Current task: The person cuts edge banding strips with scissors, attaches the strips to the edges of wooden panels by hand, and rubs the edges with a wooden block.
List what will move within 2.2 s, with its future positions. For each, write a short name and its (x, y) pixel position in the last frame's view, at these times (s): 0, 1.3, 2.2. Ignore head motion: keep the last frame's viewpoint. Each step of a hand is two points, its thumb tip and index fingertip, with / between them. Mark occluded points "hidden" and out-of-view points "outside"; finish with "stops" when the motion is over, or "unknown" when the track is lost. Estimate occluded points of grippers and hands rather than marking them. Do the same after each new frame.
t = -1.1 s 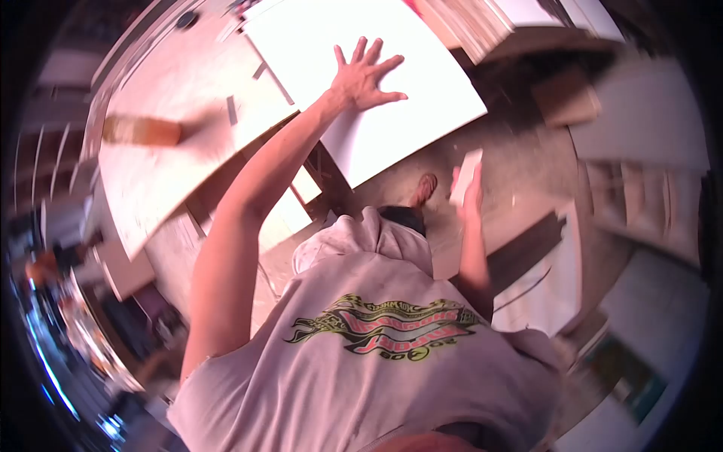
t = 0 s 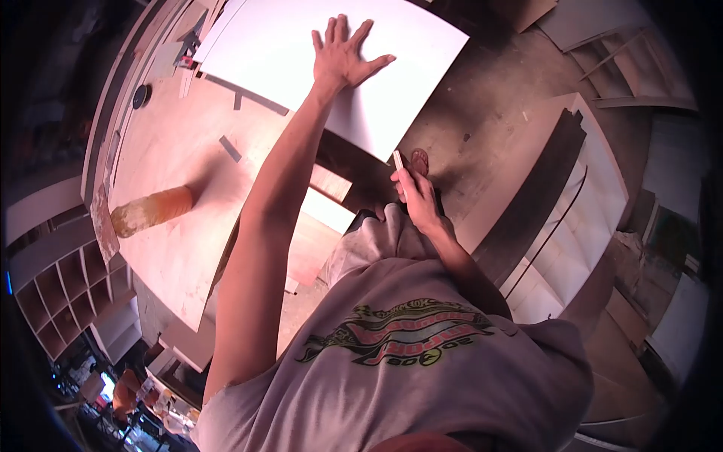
white laminated wooden panel: (339, 66) (330, 64) (331, 96)
left hand: (393, 62)/(369, 19) (364, 123)/(346, 136) (387, 289)/(385, 292)
right hand: (403, 170)/(395, 179) (427, 26)/(426, 13) (341, 225)/(328, 218)

